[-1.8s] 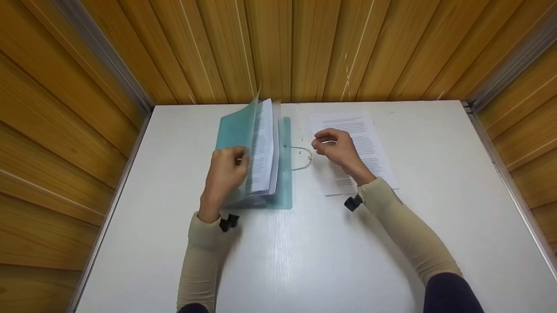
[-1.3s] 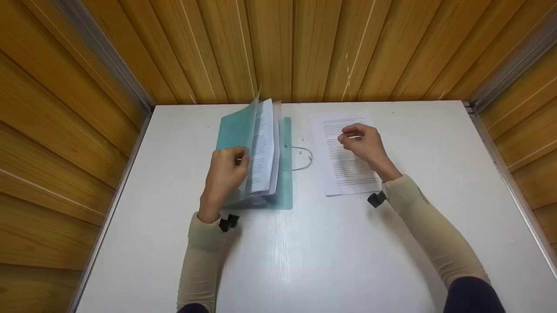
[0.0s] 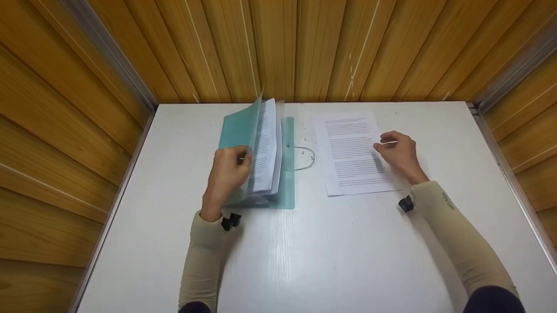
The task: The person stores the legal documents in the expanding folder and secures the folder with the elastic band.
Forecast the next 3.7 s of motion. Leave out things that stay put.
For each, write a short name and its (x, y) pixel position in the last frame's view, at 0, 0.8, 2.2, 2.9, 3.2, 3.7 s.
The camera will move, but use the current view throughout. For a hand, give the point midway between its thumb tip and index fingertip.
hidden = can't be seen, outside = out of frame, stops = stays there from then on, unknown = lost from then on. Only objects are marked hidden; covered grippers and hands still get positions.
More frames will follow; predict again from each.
right hand: (382, 144) (385, 151) (391, 152) (393, 158) (393, 158) unknown

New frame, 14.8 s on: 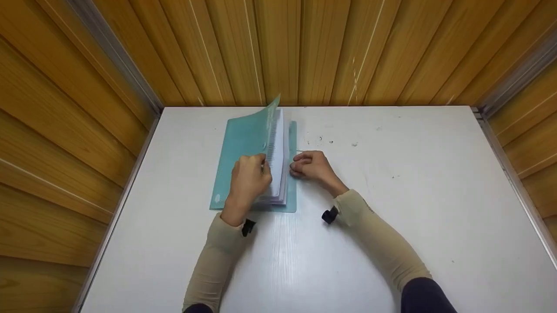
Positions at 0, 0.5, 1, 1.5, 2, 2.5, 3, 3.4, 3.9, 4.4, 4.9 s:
elastic cord loop: hidden hidden (315, 162) (315, 163) (316, 162) (317, 162) (317, 162) (314, 161) (302, 159) (289, 159) (282, 161)
left hand: (271, 166) (281, 173) (293, 179) (286, 164) (278, 165) (279, 168) unknown
right hand: (297, 167) (306, 164) (314, 163) (320, 161) (321, 161) (325, 161) (325, 165) (320, 165) (306, 159) (293, 158) (286, 162)

